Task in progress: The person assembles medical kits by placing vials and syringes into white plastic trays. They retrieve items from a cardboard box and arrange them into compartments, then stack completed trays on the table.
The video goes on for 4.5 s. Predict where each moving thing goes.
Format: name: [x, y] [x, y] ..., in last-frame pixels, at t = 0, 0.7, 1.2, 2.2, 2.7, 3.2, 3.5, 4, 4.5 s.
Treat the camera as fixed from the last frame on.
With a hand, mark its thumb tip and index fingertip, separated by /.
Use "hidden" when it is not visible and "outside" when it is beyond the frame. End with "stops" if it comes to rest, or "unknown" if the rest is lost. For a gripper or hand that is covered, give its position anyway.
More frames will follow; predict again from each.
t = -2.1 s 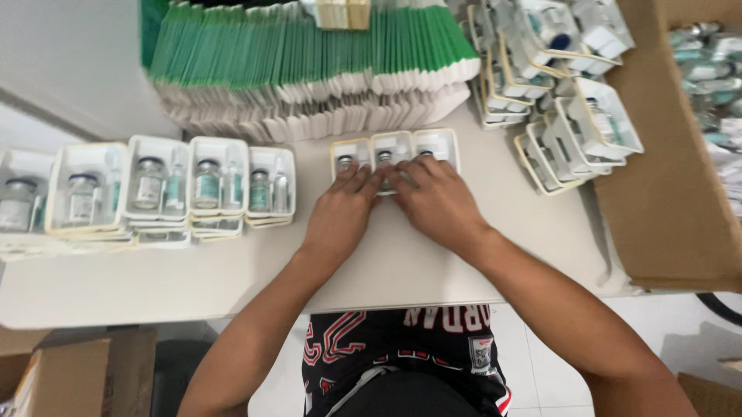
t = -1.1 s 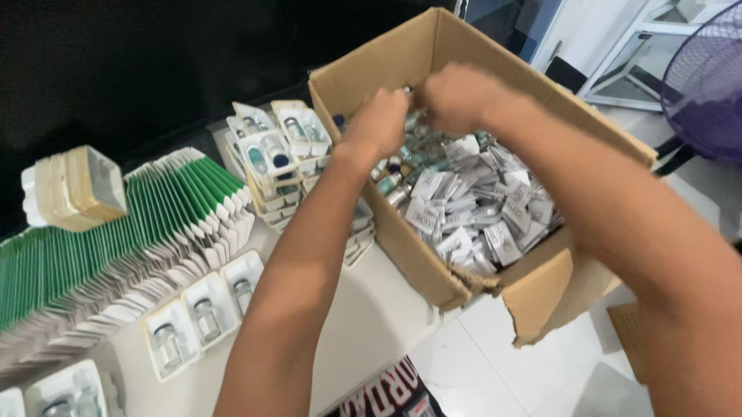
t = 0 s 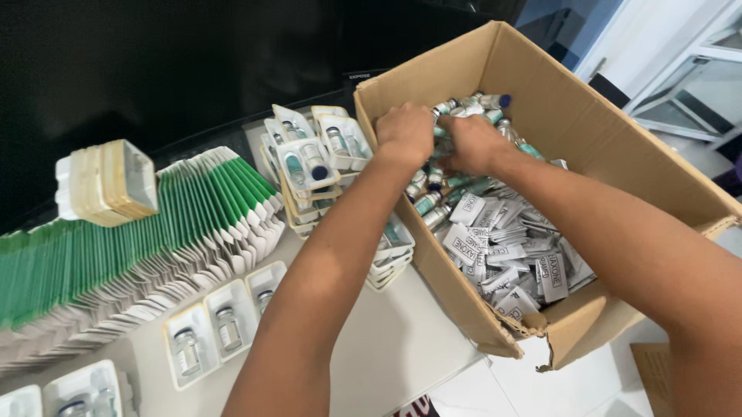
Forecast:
glass ampoule with teal label: hidden [352, 110] [138, 295] hidden hidden hidden hidden hidden hidden
glass ampoule with teal label: hidden [390, 76] [176, 281] [266, 296] hidden hidden hidden hidden hidden
glass ampoule with teal label: hidden [415, 64] [191, 258] [219, 314] [229, 332] [219, 333] [219, 333] hidden hidden
left hand: [420, 127]/[421, 125] [341, 98]/[328, 77] [157, 282]/[162, 270] [227, 307]/[215, 294] [174, 317]/[170, 294] [194, 334]/[167, 317] [233, 363]/[196, 334] [240, 358]/[192, 319] [244, 351]/[199, 311]
right hand: [443, 166]/[446, 131] [399, 87]/[397, 109] [183, 292]/[198, 280] [244, 285]/[268, 279] [207, 324]/[224, 299] [214, 313]/[222, 298] [237, 360]/[207, 321] [234, 364]/[201, 315] [243, 354]/[205, 314]

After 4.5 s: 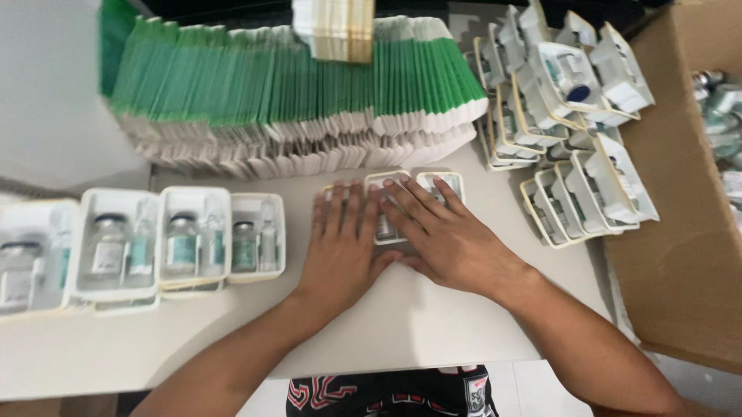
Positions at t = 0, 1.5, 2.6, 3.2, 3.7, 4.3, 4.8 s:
white tray with vial: [343, 208] [357, 240] [355, 243] [363, 248] [369, 252] [392, 249] hidden
white tray with vial: [390, 206] [412, 223] [391, 232] [371, 228] [379, 242] [400, 238] hidden
white tray with vial: [441, 199] [441, 199] [441, 199] [464, 221] [398, 235] [422, 226] [509, 205]
glass ampoule with teal label: hidden [422, 226] [401, 238] [382, 229] hidden hidden hidden
left hand: [397, 257]/[372, 192] [401, 286]/[347, 198] [388, 285]/[338, 188] [388, 275]/[343, 183] [401, 285]/[366, 186] [407, 280]/[390, 188] [497, 267]/[482, 182]
right hand: [404, 262]/[389, 202] [437, 263]/[413, 185] [405, 277]/[394, 207] [462, 256]/[441, 185] [408, 287]/[382, 230] [415, 279]/[409, 221] [500, 224]/[511, 194]

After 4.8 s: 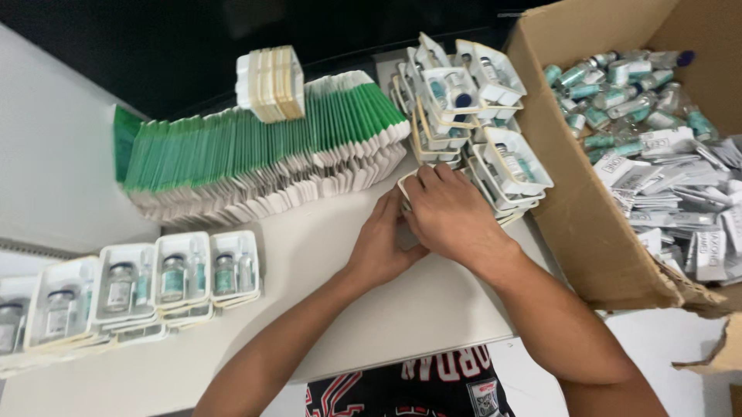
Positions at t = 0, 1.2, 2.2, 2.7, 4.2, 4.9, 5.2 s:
white tray with vial: [420, 197] [444, 199] stops
stack of nested empty trays: [270, 83] [270, 83] [238, 79] [229, 51] [356, 225] [357, 222] [352, 230]
left hand: [431, 251]/[403, 185] [433, 236]/[412, 191] [243, 97]/[177, 64] [237, 105]/[179, 101] [355, 261]/[276, 233] [369, 269]/[304, 233] [369, 266]/[301, 227]
right hand: [411, 213]/[411, 187] [499, 394]/[510, 382] [283, 47]/[283, 38] [212, 68]/[229, 61] [340, 252]/[348, 218] [344, 264]/[345, 234] [358, 246]/[357, 224]

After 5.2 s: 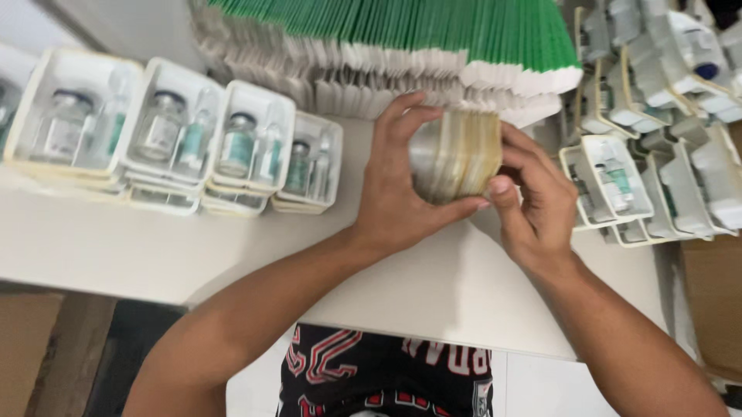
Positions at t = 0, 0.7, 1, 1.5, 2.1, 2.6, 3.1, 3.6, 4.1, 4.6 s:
stack of nested empty trays: [456, 155] [453, 163] [449, 174] [445, 173] [446, 164] [455, 178] [453, 177] [457, 171] [457, 168] [462, 175]
left hand: [480, 209]/[433, 116] [477, 205]/[426, 112] [476, 203]/[420, 113] [476, 205]/[422, 118] [472, 199]/[423, 133] [482, 211]/[473, 127] [475, 214]/[469, 135] [478, 209]/[468, 131] [478, 200]/[458, 129] [484, 203]/[456, 135]
right hand: [496, 179]/[490, 150] [490, 168]/[477, 146] [489, 159]/[485, 174] [481, 160]/[470, 168] [480, 171]/[478, 176] [490, 182]/[487, 179] [488, 191]/[485, 191] [494, 179]/[498, 178] [498, 172]/[504, 181] [506, 178]/[514, 180]

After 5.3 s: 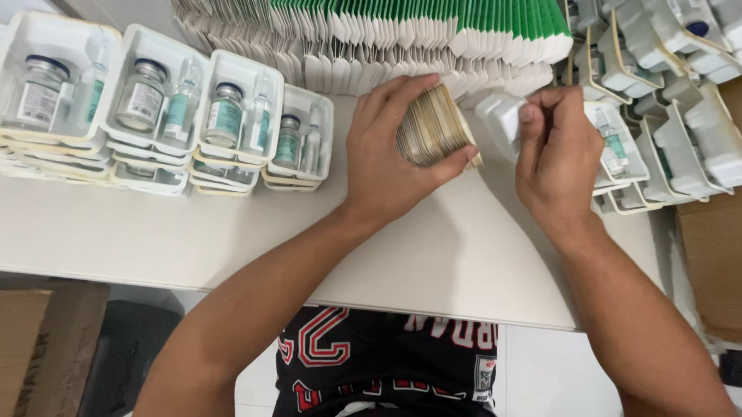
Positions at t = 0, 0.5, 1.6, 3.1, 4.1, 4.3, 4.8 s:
stack of nested empty trays: [435, 127] [443, 139] [450, 135] [381, 71] [380, 75] stops
empty white plastic tray: [504, 119] [495, 125] [495, 125] [495, 125] [468, 147] [473, 150] [469, 144]
empty white plastic tray: hidden hidden [488, 116] [428, 167] [401, 173] stops
left hand: [467, 152]/[435, 80] [470, 167]/[450, 91] [473, 167]/[449, 87] [432, 108]/[373, 51] stops
right hand: [527, 106]/[538, 111] [471, 154]/[476, 144] [523, 126]/[525, 132] [464, 179]/[457, 169] [523, 144]/[492, 134] [518, 122]/[503, 118] [437, 183]/[433, 148]

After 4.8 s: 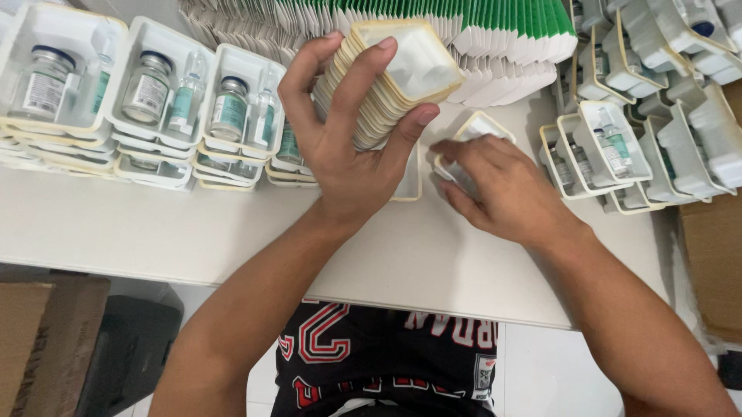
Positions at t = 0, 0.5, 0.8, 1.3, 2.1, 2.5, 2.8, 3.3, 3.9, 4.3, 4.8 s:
stack of nested empty trays: [388, 81] [392, 85] [393, 85] [398, 85] [396, 89] [396, 87] [397, 87] [397, 87] [406, 108] [435, 120] [438, 118]
empty white plastic tray: [473, 148] [491, 138] [479, 148] [493, 139] [488, 128] [490, 127] [495, 126] [495, 128] [502, 124] stops
empty white plastic tray: [408, 176] [433, 151] [438, 142] [443, 144] [439, 143] [440, 142] [444, 136] [446, 136] [453, 137] hidden hidden
left hand: [435, 110]/[384, 53] [438, 111]/[392, 56] [441, 114]/[396, 57] [444, 112]/[401, 56] [445, 118]/[403, 62] [444, 117]/[401, 61] [445, 115]/[403, 61] [447, 117]/[405, 61] [455, 130]/[407, 61] [466, 166]/[486, 142] [460, 157]/[480, 131]
right hand: [440, 186]/[437, 152] [423, 191]/[437, 177] [439, 185]/[469, 134] [427, 188]/[453, 143] [458, 179]/[447, 168] [448, 185]/[453, 166] [464, 170]/[465, 158] [452, 175]/[460, 151] [476, 146]/[483, 130] [488, 169]/[491, 151] [501, 147]/[500, 144]

